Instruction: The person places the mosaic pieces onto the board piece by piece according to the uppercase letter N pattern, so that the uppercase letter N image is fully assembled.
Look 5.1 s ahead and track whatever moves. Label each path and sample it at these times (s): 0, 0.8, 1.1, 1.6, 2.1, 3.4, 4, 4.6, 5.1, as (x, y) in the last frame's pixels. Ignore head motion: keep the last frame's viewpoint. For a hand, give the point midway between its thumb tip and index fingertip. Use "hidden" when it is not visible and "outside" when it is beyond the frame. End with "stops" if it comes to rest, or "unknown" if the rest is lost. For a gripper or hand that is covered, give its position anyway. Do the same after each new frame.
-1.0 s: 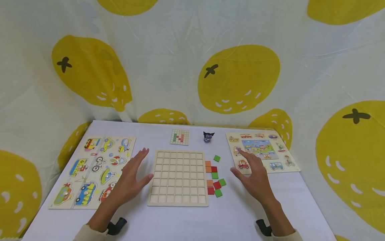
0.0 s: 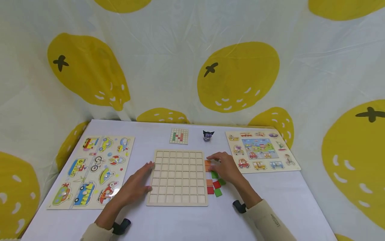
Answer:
orange square tile: (208, 163) (208, 163) (204, 163) (193, 166) (186, 167) stops
orange square tile: (208, 169) (208, 169) (208, 169) (208, 169) (208, 169) (208, 169) (208, 170) (208, 169) (200, 169)
right hand: (211, 164) (211, 162) (208, 161) (197, 165) (192, 167) (207, 165) (210, 170) (211, 169) (204, 169)

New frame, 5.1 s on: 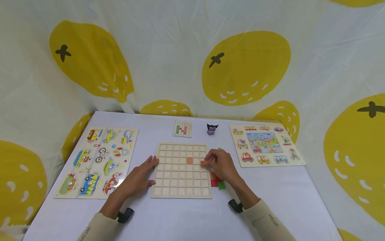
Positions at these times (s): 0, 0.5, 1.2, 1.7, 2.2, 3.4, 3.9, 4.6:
orange square tile: (203, 163) (193, 167) (189, 167) stops
orange square tile: (214, 176) (214, 176) (214, 176) (214, 176) (214, 176) (214, 176) (206, 174) (191, 175)
right hand: (208, 163) (198, 167) (194, 167) (195, 167) (211, 168) (216, 176) (209, 175) (197, 175)

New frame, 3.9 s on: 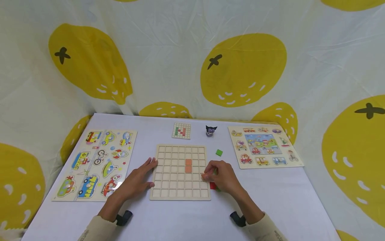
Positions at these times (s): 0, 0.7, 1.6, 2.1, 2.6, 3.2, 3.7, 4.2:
orange square tile: (205, 176) (190, 177) stops
red square tile: (213, 185) (213, 185) (213, 185) (213, 185) (213, 185) (214, 185) (206, 181) (193, 181)
right hand: (208, 177) (195, 176) (193, 177) (206, 174) (215, 184) (216, 186) (211, 180) (199, 182)

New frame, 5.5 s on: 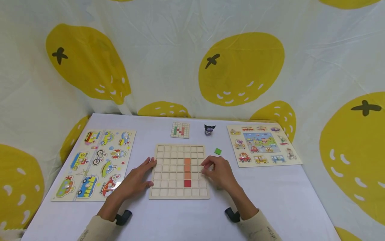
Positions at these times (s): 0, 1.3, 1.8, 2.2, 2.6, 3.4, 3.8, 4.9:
red square tile: hidden (216, 163) (209, 165) (196, 172) (185, 174) (180, 176) stops
right hand: (206, 170) (219, 163) (212, 166) (200, 172) (190, 175) (184, 175) (188, 176) (220, 177)

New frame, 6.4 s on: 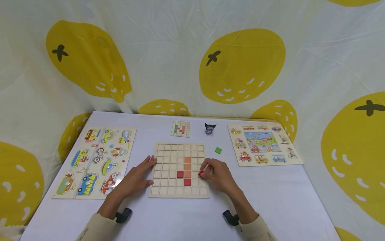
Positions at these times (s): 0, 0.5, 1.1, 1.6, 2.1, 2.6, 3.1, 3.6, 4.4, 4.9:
red square tile: (201, 173) (186, 171) (176, 168) (173, 167) stops
green square tile: (217, 170) (217, 170) (217, 170) (217, 170) (217, 170) (217, 170) (216, 169) (215, 169) (213, 167) (200, 163)
right hand: (204, 174) (192, 171) (181, 168) (178, 166) (179, 167) (188, 165) (205, 164) (218, 170) (217, 168) (205, 163)

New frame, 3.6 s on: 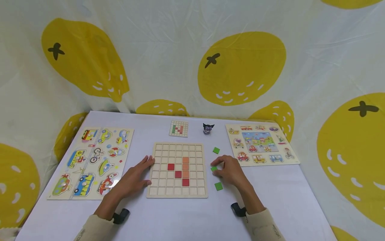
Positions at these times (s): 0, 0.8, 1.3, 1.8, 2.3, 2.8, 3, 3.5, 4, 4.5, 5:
green square tile: (214, 169) (211, 167) (199, 163) (186, 163) (175, 160) (167, 159) stops
right hand: (217, 170) (215, 168) (203, 164) (191, 162) (181, 160) (172, 159) (171, 159) (169, 159) (173, 156) (194, 151) (212, 149)

